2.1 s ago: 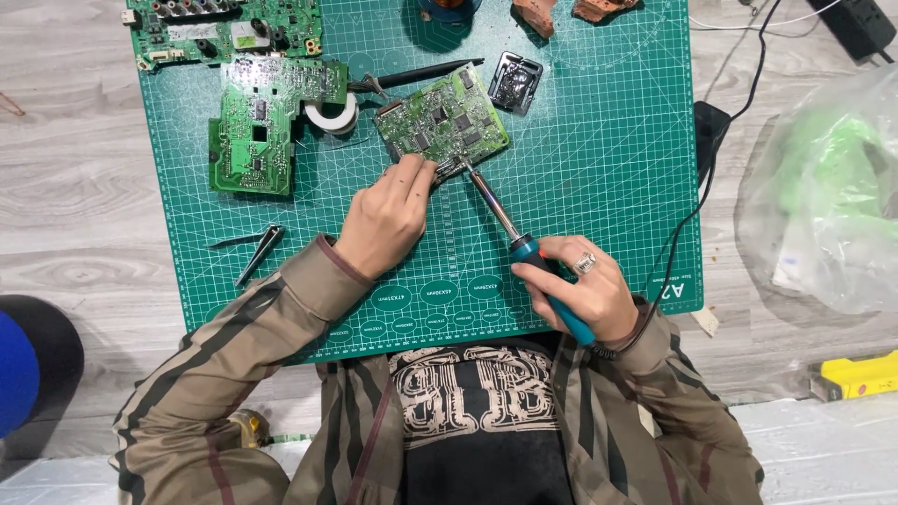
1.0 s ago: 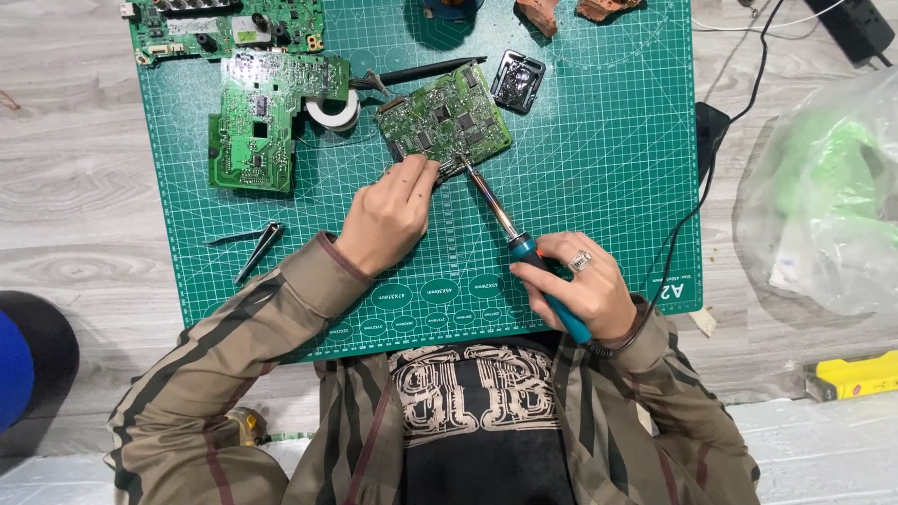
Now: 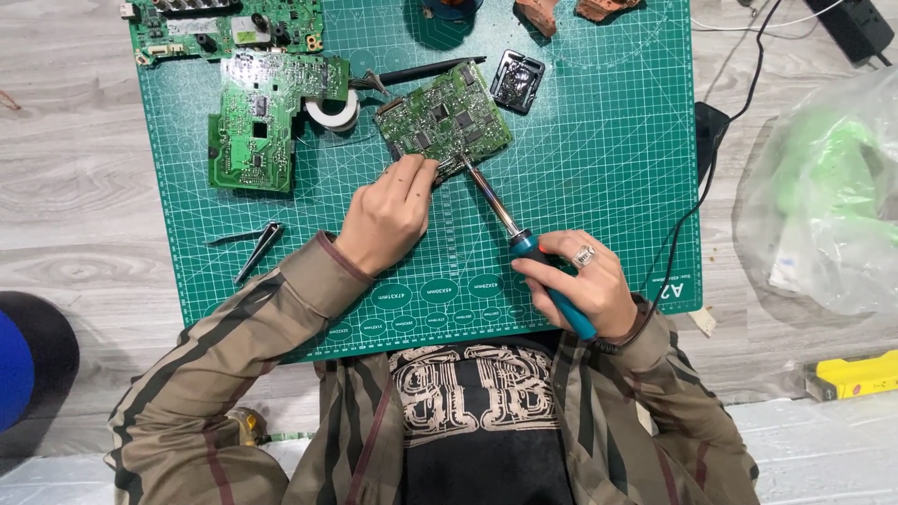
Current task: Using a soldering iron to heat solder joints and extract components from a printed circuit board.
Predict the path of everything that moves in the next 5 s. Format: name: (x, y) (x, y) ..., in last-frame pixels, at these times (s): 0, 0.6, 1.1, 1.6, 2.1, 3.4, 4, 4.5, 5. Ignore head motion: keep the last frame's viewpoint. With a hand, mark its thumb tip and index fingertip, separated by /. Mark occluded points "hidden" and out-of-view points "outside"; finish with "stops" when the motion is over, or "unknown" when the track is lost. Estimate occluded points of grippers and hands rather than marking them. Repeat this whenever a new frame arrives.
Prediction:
teal-handled soldering iron: (525, 245) (531, 244) (571, 225) (590, 212) (594, 212) (606, 203) (654, 60) (617, 106) (612, 110)
small rectangular green circuit board: (442, 121) (442, 121) (447, 117) (457, 139) (462, 138) (449, 173) stops
curved metal tweezers: (442, 167) (442, 166) (434, 176) hidden hidden (414, 138) (418, 147) stops
left hand: (429, 167)/(432, 159) (428, 166)/(431, 158) (421, 160)/(421, 144) (430, 181)/(438, 166) (397, 164)/(419, 132) (400, 145)/(409, 126) (408, 138)/(408, 125) (416, 142)/(405, 141) (415, 139)/(403, 142)
right hand: (531, 273)/(520, 267) (539, 272)/(523, 262) (574, 258)/(557, 241) (599, 248)/(577, 226) (601, 246)/(582, 226) (616, 241)/(605, 216) (709, 70)/(682, 60) (670, 108)/(634, 114) (659, 114)/(623, 119)

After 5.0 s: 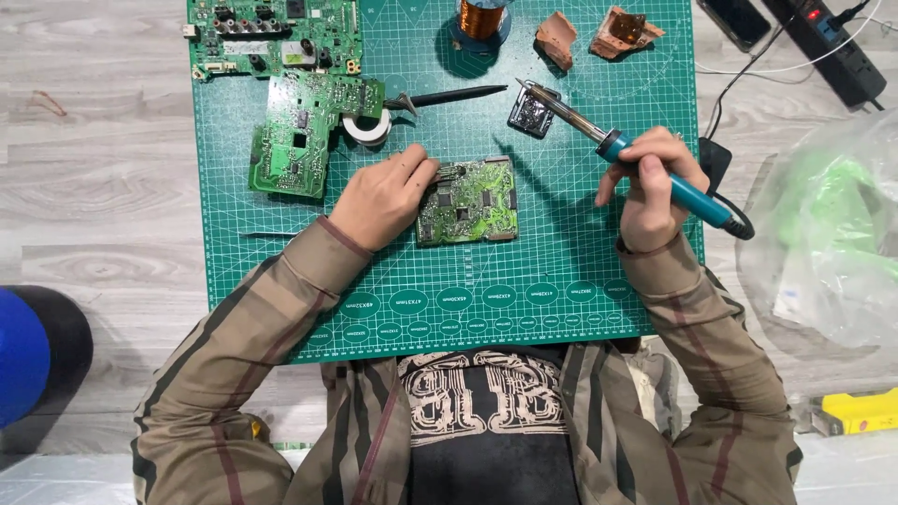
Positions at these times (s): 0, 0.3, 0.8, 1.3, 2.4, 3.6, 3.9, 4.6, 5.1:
teal-handled soldering iron: (615, 147) (596, 159) (598, 157) (606, 151) (645, 137) stops
curved metal tweezers: (443, 175) (439, 165) (441, 166) (443, 163) (515, 106) stops
left hand: (441, 164)/(429, 167) (432, 160)/(428, 161) (435, 163)/(426, 158) (436, 159)/(432, 153) (504, 99)/(508, 100) (504, 94)/(506, 95) (501, 98)/(501, 102) (505, 105)/(505, 110) (509, 100)/(507, 104)
right hand: (654, 152)/(624, 155) (613, 173)/(593, 172) (613, 170)/(592, 170) (623, 166)/(604, 165) (661, 155)/(646, 147) stops

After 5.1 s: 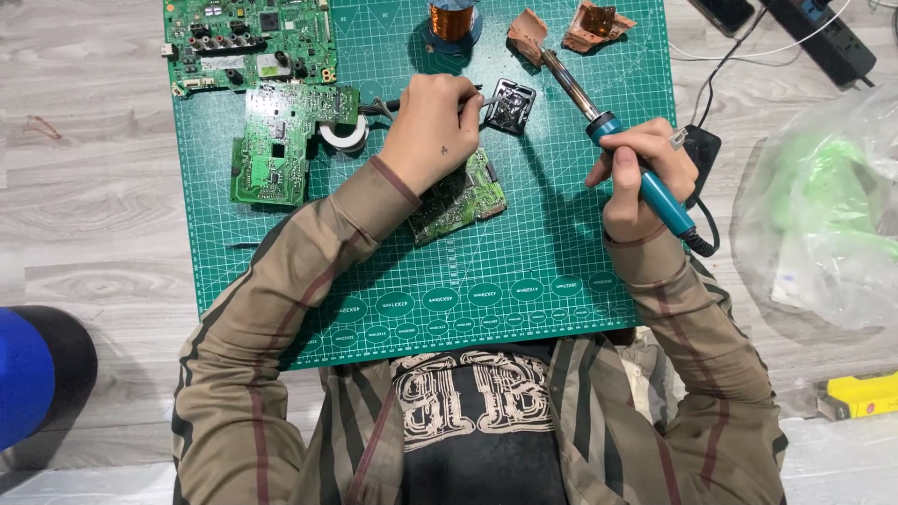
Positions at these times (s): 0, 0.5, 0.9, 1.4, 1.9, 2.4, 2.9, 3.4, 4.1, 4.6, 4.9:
teal-handled soldering iron: (605, 130) (596, 136) (570, 150) (546, 182) (528, 186) (525, 190) (530, 189) (507, 226) (489, 236) (485, 243) (484, 243)
curved metal tweezers: (484, 108) (442, 137) (411, 157) (412, 161) (412, 158) (414, 160) (408, 159) (408, 177) stops
left hand: (473, 99)/(473, 104) (427, 133)/(432, 144) (395, 154)/(399, 158) (398, 155)/(400, 154) (396, 154)/(399, 154) (395, 154)/(399, 154) (393, 156)/(396, 152) (397, 171)/(399, 166) (393, 171)/(401, 168) stops
right hand: (621, 147)/(608, 142) (622, 149)/(594, 146) (602, 149)/(577, 157) (574, 178)/(555, 191) (551, 182)/(534, 195) (548, 187)/(533, 198) (553, 189)/(536, 198) (514, 245)/(506, 241) (491, 267)/(491, 254) (484, 274)/(486, 259) (483, 275)/(485, 260)

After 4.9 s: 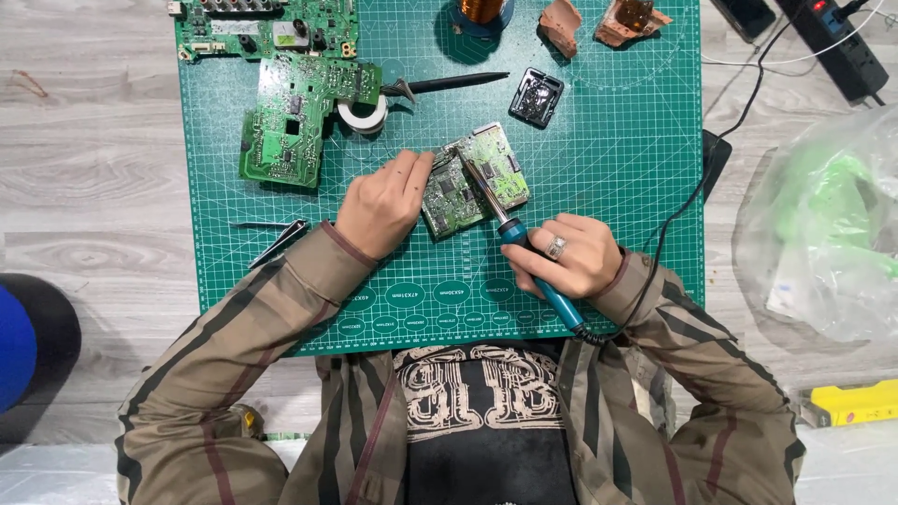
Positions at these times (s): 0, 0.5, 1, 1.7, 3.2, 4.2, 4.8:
teal-handled soldering iron: (514, 234) (538, 222) (586, 176) (574, 182) (563, 191) (552, 190) (553, 189)
curved metal tweezers: (439, 159) (437, 158) (428, 137) outside (701, 46) (573, 8) (471, 9)
tiny dark electronic component: hidden hidden (450, 127) outside (723, 71) hidden hidden
left hand: (416, 153)/(427, 149) (413, 159)/(427, 148) (412, 143)/(420, 130) (491, 2)/outside (689, 40)/(684, 51) outside/(551, 9) (457, 9)/(460, 13)
right hand: (512, 267)/(512, 252) (538, 246)/(528, 236) (601, 185)/(579, 184) (600, 181)/(581, 187) (587, 183)/(569, 196) (581, 187)/(562, 196) (581, 185)/(562, 192)

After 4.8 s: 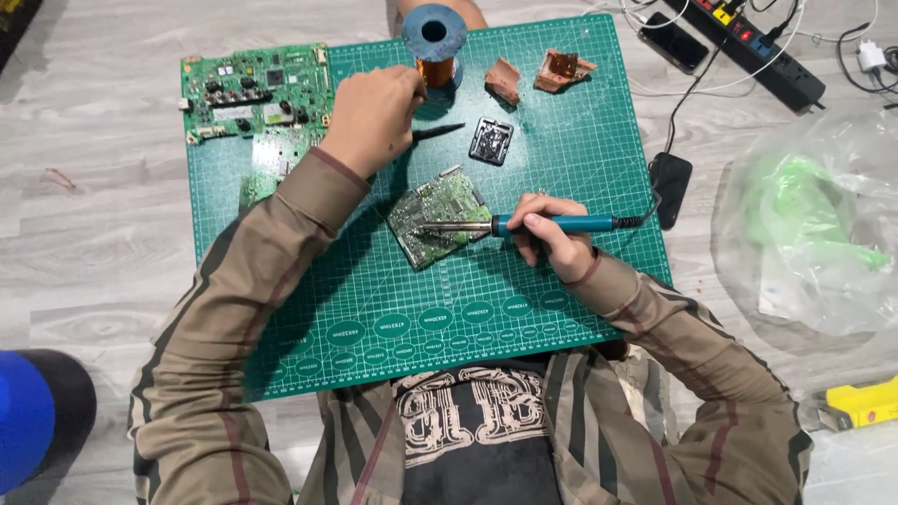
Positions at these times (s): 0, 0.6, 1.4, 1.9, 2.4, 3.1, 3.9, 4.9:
teal-handled soldering iron: (505, 224) (506, 225) (504, 226) (522, 226) (531, 245) (540, 242) (543, 246) (547, 246)
curved metal tweezers: (421, 94) (426, 125) (445, 114) (384, 87) (360, 166) (379, 206) (381, 233) (392, 240)
left hand: (410, 95)/(413, 97) (412, 92)/(413, 94) (416, 99)/(426, 95) (372, 92)/(375, 83) (349, 170)/(355, 161) (364, 199)/(363, 202) (372, 227)/(374, 230) (400, 227)/(392, 223)
right hand: (528, 218)/(513, 226) (529, 217)/(516, 226) (527, 218)/(514, 227) (549, 218)/(535, 225) (556, 252)/(537, 254) (566, 251)/(548, 251) (570, 254)/(553, 254) (574, 254)/(559, 256)

